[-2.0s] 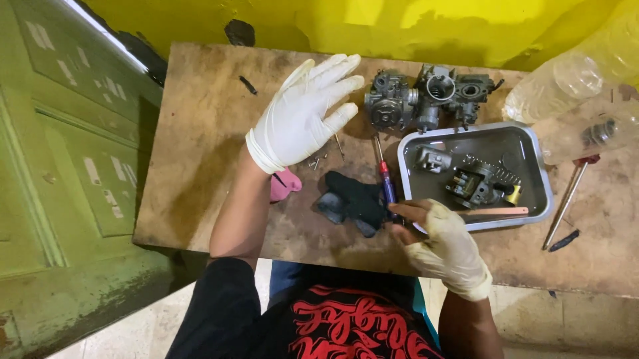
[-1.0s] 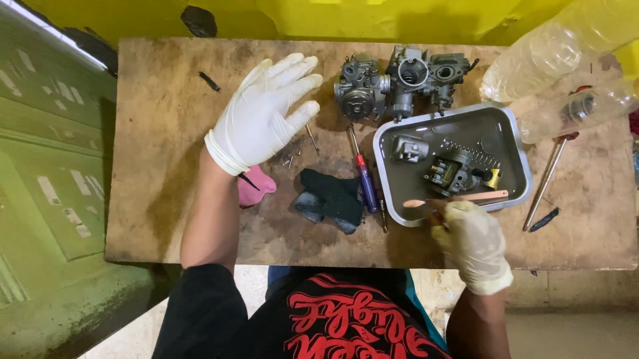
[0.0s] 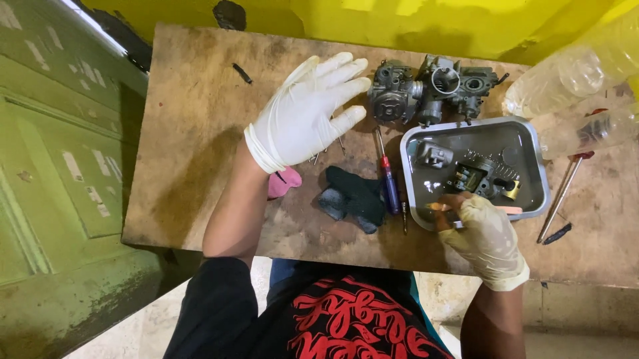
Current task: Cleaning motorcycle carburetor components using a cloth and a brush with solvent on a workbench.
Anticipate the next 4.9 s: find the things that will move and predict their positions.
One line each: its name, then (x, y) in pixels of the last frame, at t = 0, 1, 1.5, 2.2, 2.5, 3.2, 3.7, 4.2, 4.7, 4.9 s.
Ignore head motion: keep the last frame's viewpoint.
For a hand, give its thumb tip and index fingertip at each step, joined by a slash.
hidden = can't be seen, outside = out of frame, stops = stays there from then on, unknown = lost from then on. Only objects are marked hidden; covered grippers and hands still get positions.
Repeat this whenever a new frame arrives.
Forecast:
peach toothbrush: (473, 208) (500, 183) (504, 189) (500, 192) (502, 189) (510, 192) stops
silver carburetor float bowl: (434, 156) (431, 152) (432, 151) (430, 153) (432, 150) (444, 151) (448, 152) (450, 153) stops
dark cloth: (353, 197) (353, 197) (353, 197) (353, 197) (353, 197) (366, 203) (358, 200) (360, 199) (358, 189) (353, 163)
left hand: (363, 108)/(370, 83) (360, 111)/(366, 87) (364, 112)/(371, 87) (374, 121)/(378, 97) (396, 188)/(409, 154) (376, 190)/(385, 178) (363, 173)/(346, 135) (356, 200)/(342, 157) (342, 184)/(346, 168) (334, 163)/(346, 144)
right hand: (439, 210)/(445, 203) (434, 171)/(451, 158) (421, 151)/(459, 168) (425, 157)/(453, 164) (419, 155)/(452, 160) (430, 154)/(463, 155) (431, 158)/(460, 153) (431, 160)/(459, 154) (435, 160)/(464, 157) (432, 157)/(468, 156)

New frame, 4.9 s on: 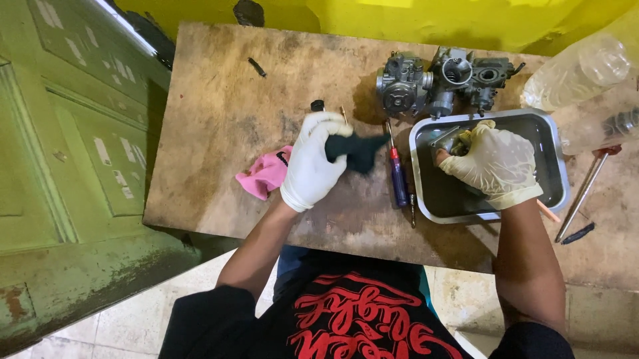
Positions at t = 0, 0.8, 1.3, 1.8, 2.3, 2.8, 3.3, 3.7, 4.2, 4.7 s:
peach toothbrush: (519, 189) (503, 190) (460, 191) (453, 222) (427, 226) (483, 206) (471, 196) (454, 187) (428, 164) (415, 160)
silver carburetor float bowl: (451, 142) (425, 151) (364, 182) (346, 172) (346, 172) (346, 172) (351, 163) (345, 162) (337, 166) (339, 172)
dark cloth: (353, 152) (365, 183) (356, 196) (355, 198) (357, 181) (361, 185) stops
left hand: (337, 153)/(348, 133) (363, 211)/(374, 181) (344, 224)/(347, 202) (345, 221)/(339, 176) (340, 197)/(344, 182) (352, 195)/(344, 166) (357, 187)/(351, 158) (361, 189)/(350, 150) (366, 190)/(351, 147) (368, 190)/(355, 150)
right hand: (439, 150)/(477, 150) (421, 164)/(454, 153) (371, 209)/(395, 184) (373, 241)/(394, 219) (379, 207)/(387, 209) (448, 188)/(458, 179) (437, 165)/(444, 159) (424, 187)/(431, 177) (396, 173)/(401, 169) (387, 175)/(395, 169)

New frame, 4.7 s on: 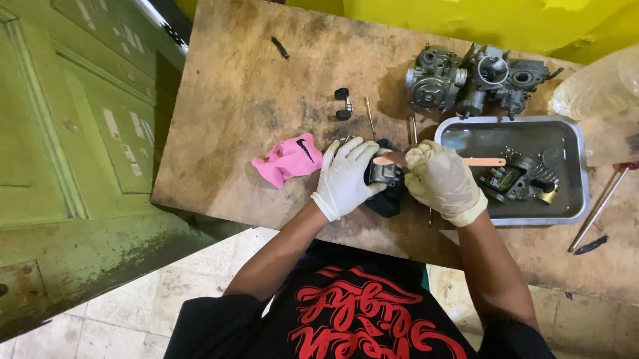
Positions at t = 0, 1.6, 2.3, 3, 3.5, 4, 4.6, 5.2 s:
peach toothbrush: (439, 161) (427, 146) (424, 137) (470, 179) (441, 184) (440, 186) (436, 198) (426, 215)
silver carburetor float bowl: (384, 170) (381, 163) (383, 170) (392, 167) (395, 170) (391, 167) (395, 172) (402, 168)
right hand: (409, 173)/(417, 168) (428, 143)/(427, 156) (411, 143)/(413, 151) (442, 187)/(453, 169) (420, 187)/(414, 160) (420, 188)/(427, 177) (427, 202)/(421, 173) (415, 226)/(409, 190)

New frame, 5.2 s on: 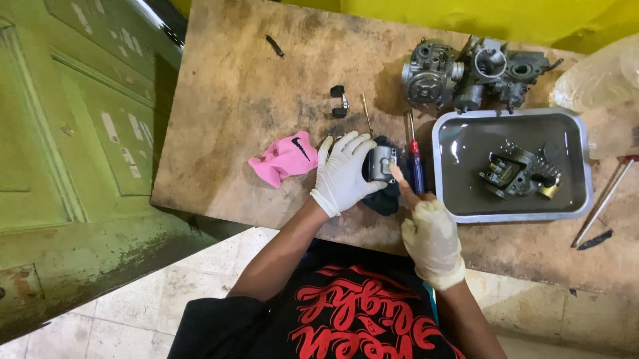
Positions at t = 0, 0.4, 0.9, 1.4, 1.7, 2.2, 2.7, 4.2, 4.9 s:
peach toothbrush: (421, 210) (428, 213) (428, 211) (420, 213) (412, 208) (444, 218) (446, 198) (443, 158) (432, 147)
right hand: (411, 222)/(404, 185) (417, 226)/(413, 191) (415, 227)/(412, 186) (402, 223)/(395, 190) (394, 218)/(392, 194) (421, 223)/(433, 225) (408, 201)/(421, 192) (430, 178)/(433, 175) (413, 150)/(414, 164)

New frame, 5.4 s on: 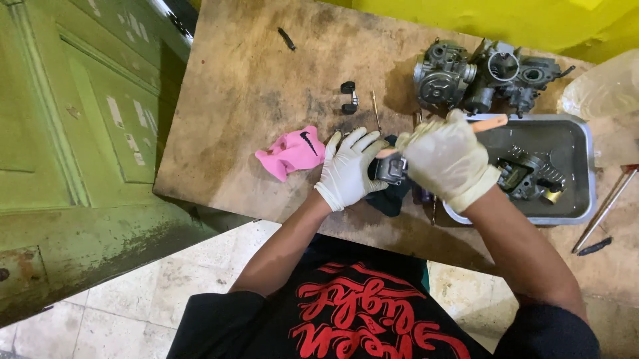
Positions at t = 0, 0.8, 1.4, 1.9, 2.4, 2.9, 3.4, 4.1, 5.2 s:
peach toothbrush: (442, 137) (511, 148) (523, 172) (433, 180) (428, 180) (519, 174) (495, 188) (447, 184) (446, 195)
left hand: (386, 190)/(384, 145) (394, 185)/(386, 144) (384, 161)/(385, 148) (376, 159)/(386, 142) (370, 164)/(383, 141) (372, 166)/(380, 140) (374, 170)/(381, 140) (391, 181)/(383, 144) (384, 174)/(381, 147)
right hand: (409, 145)/(421, 157) (487, 147)/(490, 159) (500, 178)/(507, 183) (407, 202)/(413, 181) (404, 205)/(410, 183) (504, 174)/(501, 164) (484, 186)/(477, 187) (435, 189)/(439, 181) (429, 210)/(432, 175)

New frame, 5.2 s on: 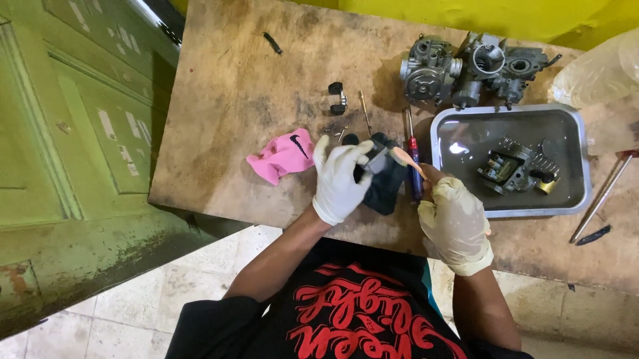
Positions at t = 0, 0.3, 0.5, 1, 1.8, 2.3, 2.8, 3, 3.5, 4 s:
peach toothbrush: (439, 189) (435, 187) (422, 185) (413, 180) (400, 187) (402, 182) (408, 186) (419, 183) (421, 177) (405, 182)
silver carburetor float bowl: (372, 158) (357, 152) (358, 152) (359, 157) (357, 154) (357, 157) (361, 153) (361, 154) (355, 153) (356, 166)
left hand: (375, 171)/(369, 144) (367, 161)/(360, 137) (369, 165)/(355, 136) (371, 168)/(363, 139) (370, 167)/(360, 134) (370, 169)/(359, 130) (369, 165)/(361, 131) (369, 167)/(361, 131) (361, 164)/(352, 127) (346, 158)/(350, 131)
right hand: (423, 205)/(424, 171) (420, 204)/(417, 165) (410, 202)/(405, 164) (400, 187)/(399, 160) (386, 191)/(393, 181) (384, 191)/(392, 177) (400, 198)/(403, 192) (400, 197)/(409, 192) (410, 186)/(403, 156) (390, 194)/(389, 163)

